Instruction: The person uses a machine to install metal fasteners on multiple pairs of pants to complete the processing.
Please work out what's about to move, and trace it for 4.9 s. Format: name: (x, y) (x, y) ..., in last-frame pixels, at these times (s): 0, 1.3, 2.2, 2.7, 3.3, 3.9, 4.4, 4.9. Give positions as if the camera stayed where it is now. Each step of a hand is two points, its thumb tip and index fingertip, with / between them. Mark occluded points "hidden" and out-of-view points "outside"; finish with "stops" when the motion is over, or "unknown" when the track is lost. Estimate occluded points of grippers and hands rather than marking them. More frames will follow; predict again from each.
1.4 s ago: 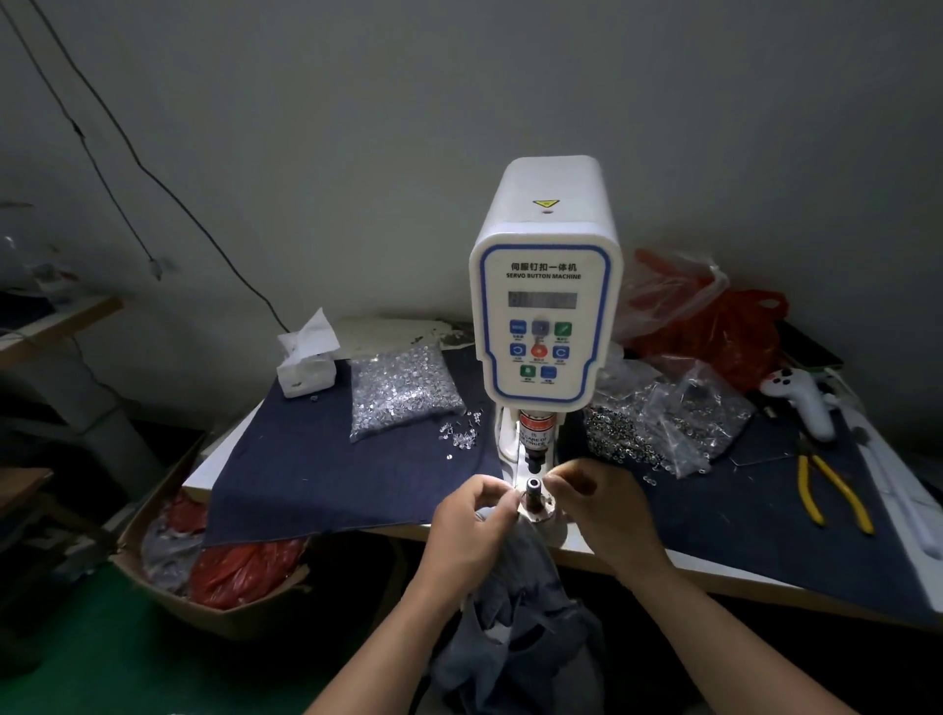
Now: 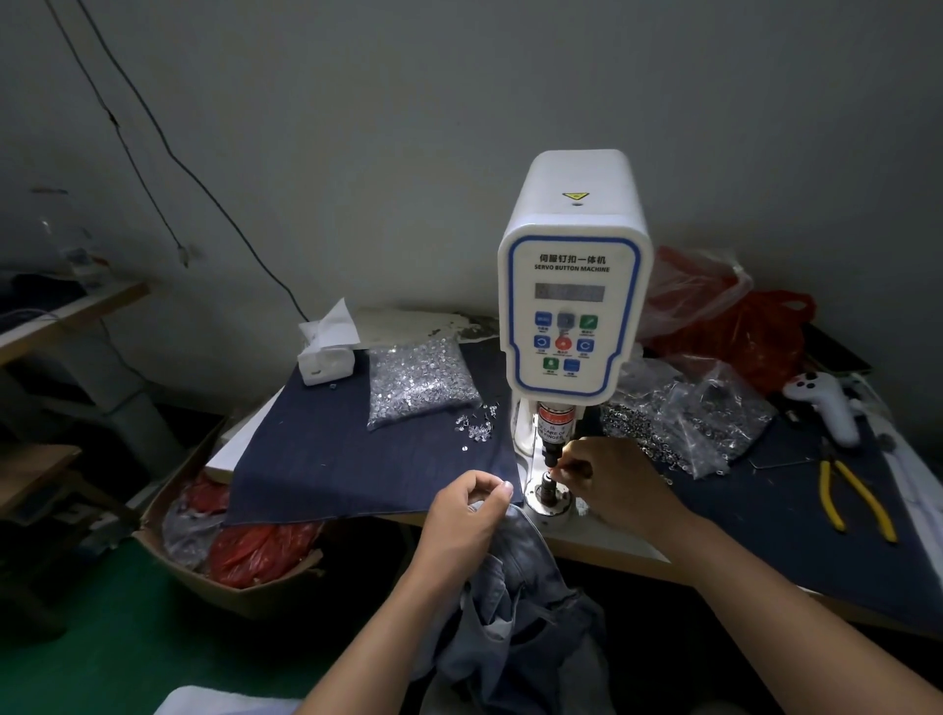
light blue denim jeans: (519, 622) (519, 622) (553, 604) (565, 601) (565, 569) (566, 579) (572, 592) (573, 592)
left hand: (505, 482)/(508, 492) (500, 472)/(508, 492) (504, 489)/(520, 499) (493, 469)/(504, 488) (499, 451)/(506, 461) (499, 450)/(506, 466) (503, 454)/(505, 471) (503, 453)/(504, 475)
right hand: (554, 473)/(565, 477) (573, 456)/(577, 468) (566, 527)/(554, 527) (561, 488)/(577, 536) (570, 456)/(594, 485) (571, 477)/(575, 491) (575, 479)/(588, 494) (575, 479)/(585, 495)

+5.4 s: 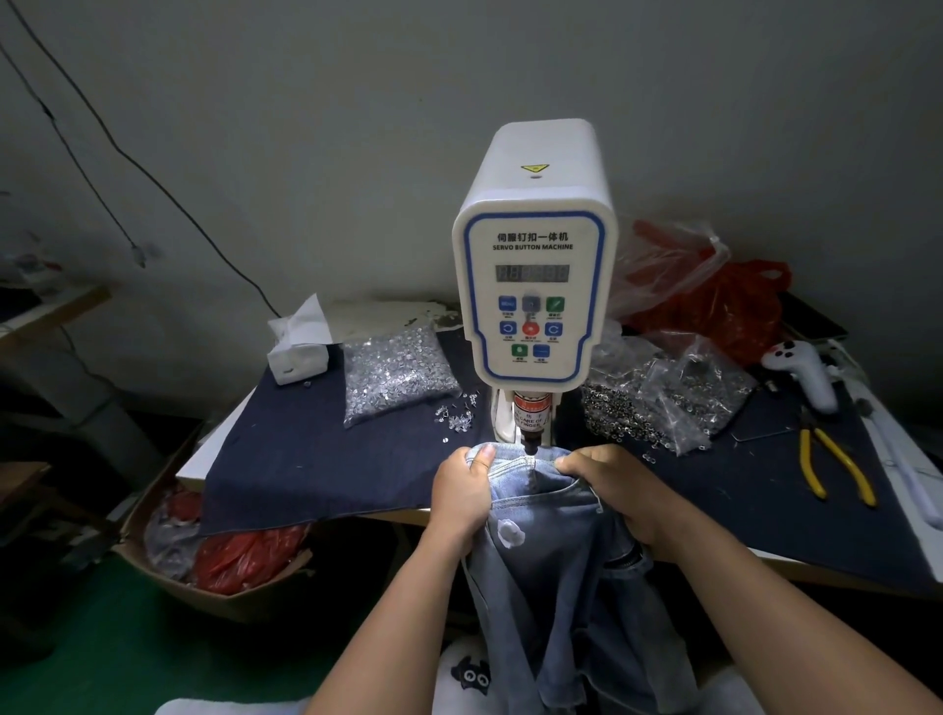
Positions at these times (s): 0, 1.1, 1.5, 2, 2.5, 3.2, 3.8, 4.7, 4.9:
light blue denim jeans: (560, 578) (547, 593) (573, 576) (498, 549) stops
left hand: (484, 443)/(485, 466) (522, 472)/(543, 495) (508, 474)/(525, 477) (445, 437)/(443, 436) (433, 432)/(436, 438) (444, 432)/(447, 437) (449, 435)/(449, 438) (500, 457)/(504, 458) (519, 453)/(521, 455)
right hand: (556, 466)/(567, 481) (566, 519)/(544, 523) (588, 502)/(586, 512) (624, 427)/(629, 431) (634, 420)/(633, 428) (585, 446)/(586, 451) (542, 452)/(553, 458) (533, 453)/(533, 459) (559, 446)/(543, 458)

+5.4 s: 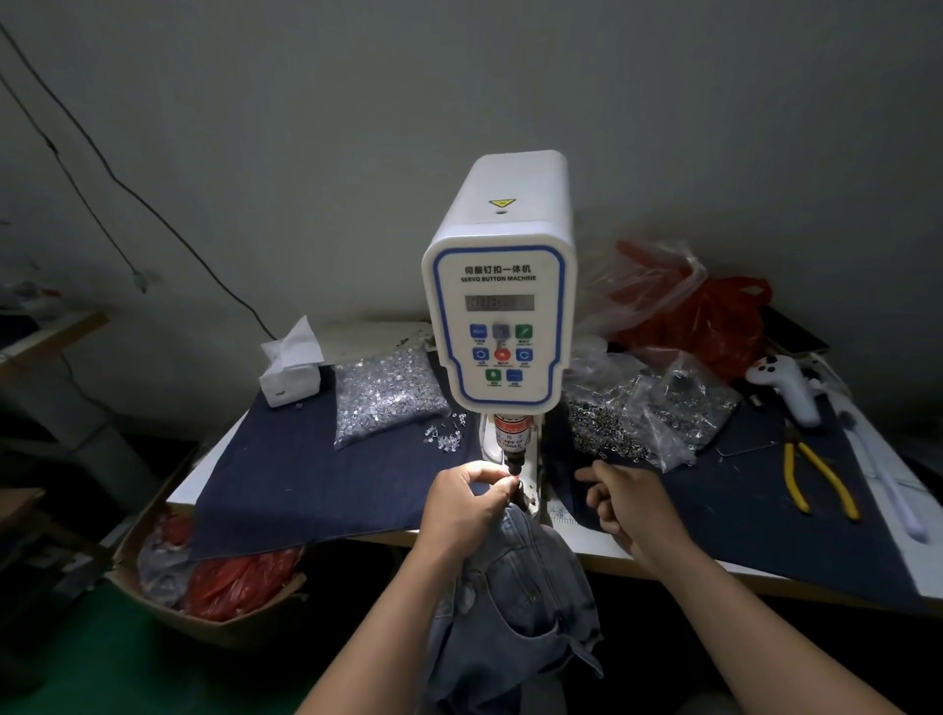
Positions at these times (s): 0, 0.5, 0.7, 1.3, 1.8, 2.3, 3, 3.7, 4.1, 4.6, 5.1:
light blue denim jeans: (508, 613) (508, 613) (508, 613) (543, 607) (533, 580) (537, 587) (542, 594) (539, 597) (535, 594) (521, 615) (524, 606)
left hand: (512, 481)/(513, 486) (516, 478)/(508, 477) (508, 476)/(503, 480) (496, 504)/(513, 505) (485, 467)/(484, 493) (486, 464)/(484, 496) (488, 470)/(481, 499) (489, 470)/(482, 501) (491, 468)/(488, 498) (507, 535)/(510, 535) (476, 491)/(495, 502)
right hand: (594, 467)/(574, 477) (595, 461)/(576, 479) (568, 464)/(555, 494) (545, 536)/(556, 560) (539, 472)/(558, 491) (543, 468)/(549, 500) (543, 473)/(545, 500) (543, 473)/(554, 496) (543, 473)/(542, 497) (515, 527)/(507, 544) (557, 533)/(543, 524)

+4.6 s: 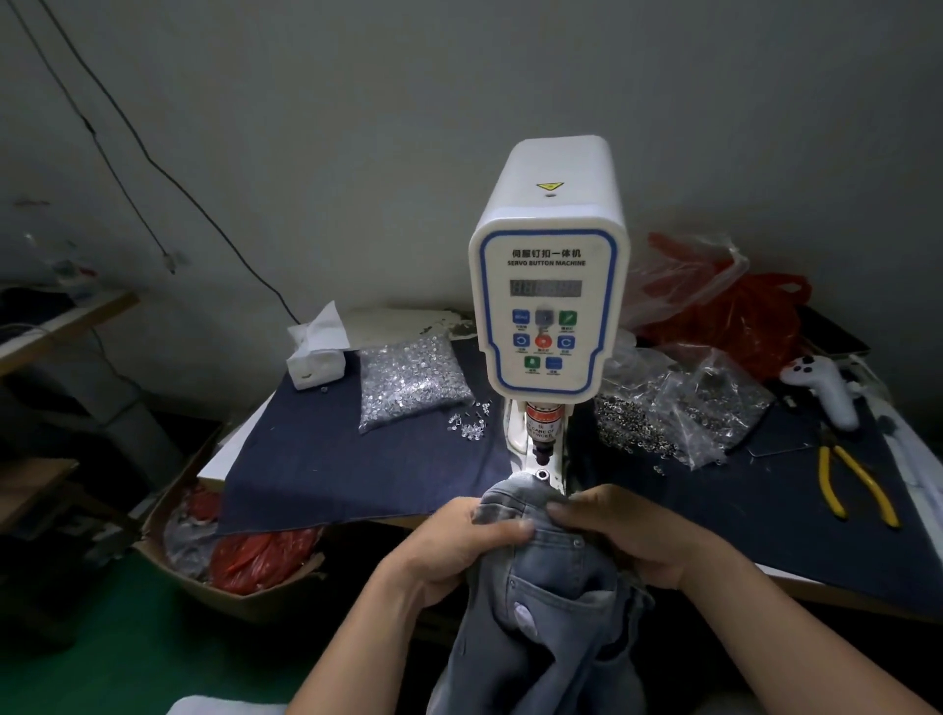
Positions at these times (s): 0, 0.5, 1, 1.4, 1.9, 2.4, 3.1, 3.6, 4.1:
light blue denim jeans: (545, 604) (548, 595) (560, 583) (551, 595) (491, 562) stops
left hand: (536, 524)/(537, 524) (506, 479)/(523, 491) (530, 498)/(513, 468) (508, 490)/(491, 527) (455, 428)/(453, 433) (461, 429)/(464, 428) (455, 432)/(456, 435) (457, 428)/(463, 425) (457, 431)/(465, 427)
right hand: (543, 516)/(533, 533) (586, 525)/(570, 515) (583, 485)/(564, 480) (620, 449)/(617, 460) (642, 434)/(647, 435) (654, 435)/(652, 429) (651, 429)/(654, 425) (639, 434)/(628, 424) (605, 449)/(605, 458)

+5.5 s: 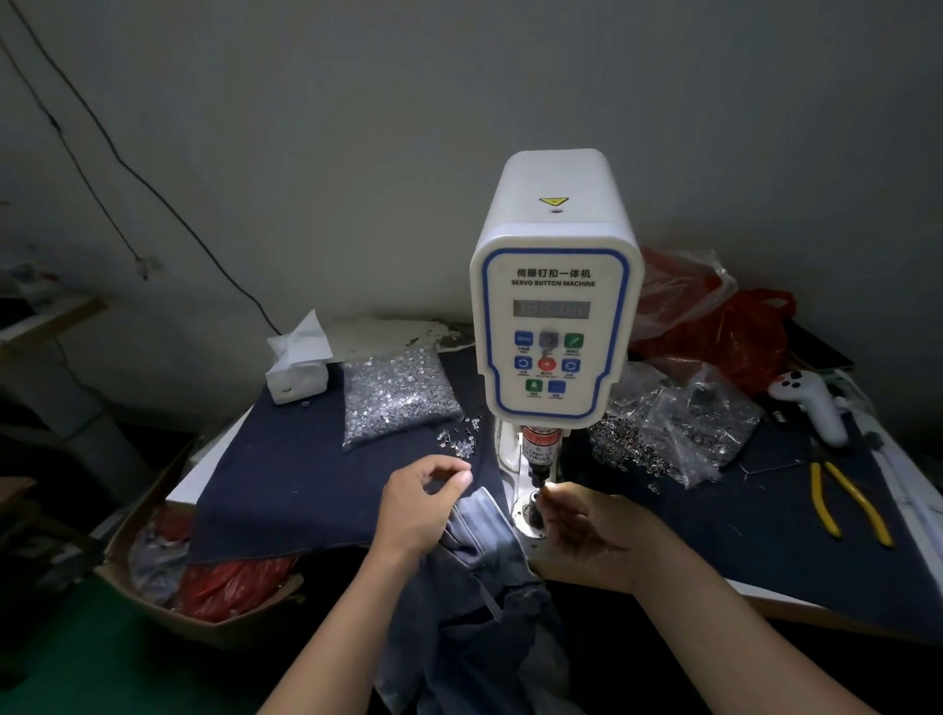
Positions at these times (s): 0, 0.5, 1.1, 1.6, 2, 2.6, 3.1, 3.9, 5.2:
light blue denim jeans: (474, 610) (474, 610) (474, 610) (474, 610) (474, 610) (474, 610) (526, 639) (571, 646) (534, 633)
left hand: (466, 474)/(470, 472) (514, 491)/(519, 486) (538, 494)/(546, 491) (544, 493)/(545, 490) (540, 495)/(543, 488) (530, 487)/(535, 482) (516, 487)/(523, 495) (546, 565)/(512, 573) (510, 574)/(508, 557)
right hand: (540, 492)/(540, 497) (543, 492)/(545, 492) (609, 490)/(586, 497) (610, 494)/(590, 499) (612, 489)/(590, 498) (612, 483)/(590, 495) (570, 589)/(558, 564) (606, 560)/(599, 556) (587, 547)/(592, 568)

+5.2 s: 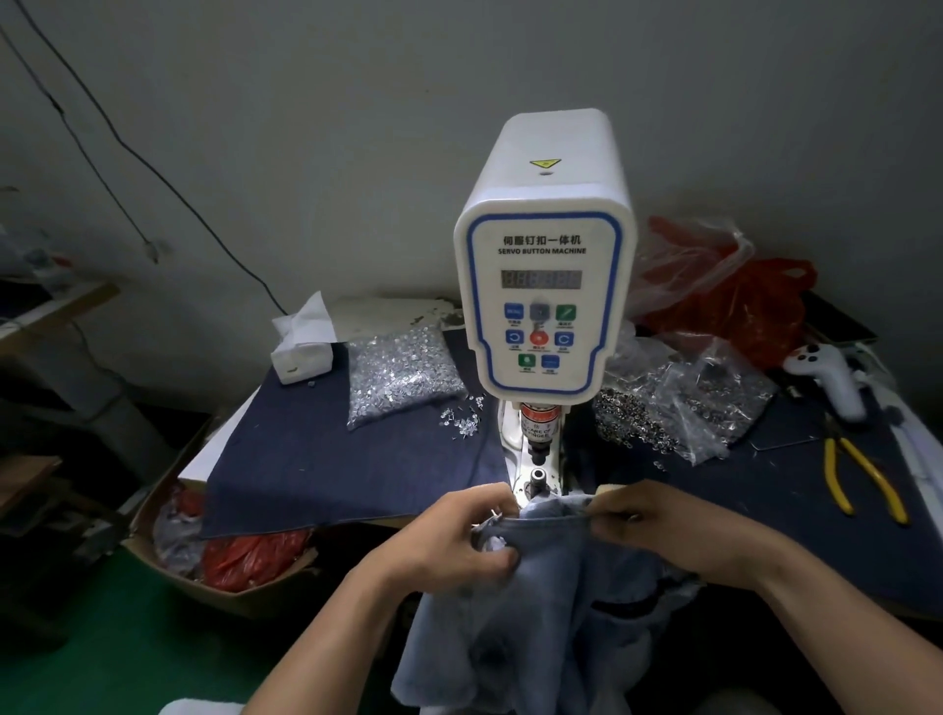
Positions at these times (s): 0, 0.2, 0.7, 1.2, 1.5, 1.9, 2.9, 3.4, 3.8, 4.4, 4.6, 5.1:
light blue denim jeans: (533, 607) (544, 602) (547, 587) (553, 577) (557, 580) (563, 583) (557, 577) (560, 581) (559, 582) (559, 584) (558, 586) (553, 596)
left hand: (509, 550)/(507, 534) (535, 563)/(528, 531) (514, 495)/(507, 503) (504, 474)/(520, 486) (505, 479)/(503, 481) (512, 479)/(522, 486) (501, 472)/(506, 485) (501, 471)/(506, 485) (502, 470)/(506, 487) (503, 470)/(506, 487) (503, 470)/(505, 489) (499, 480)/(511, 491)
right hand: (586, 525)/(591, 545) (594, 509)/(588, 525) (580, 464)/(604, 488) (586, 454)/(615, 479) (591, 457)/(624, 481) (588, 457)/(618, 486) (579, 460)/(589, 489) (579, 464)/(590, 490) (581, 466)/(591, 491) (581, 468)/(594, 494) (581, 469)/(593, 495) (579, 492)/(581, 505)

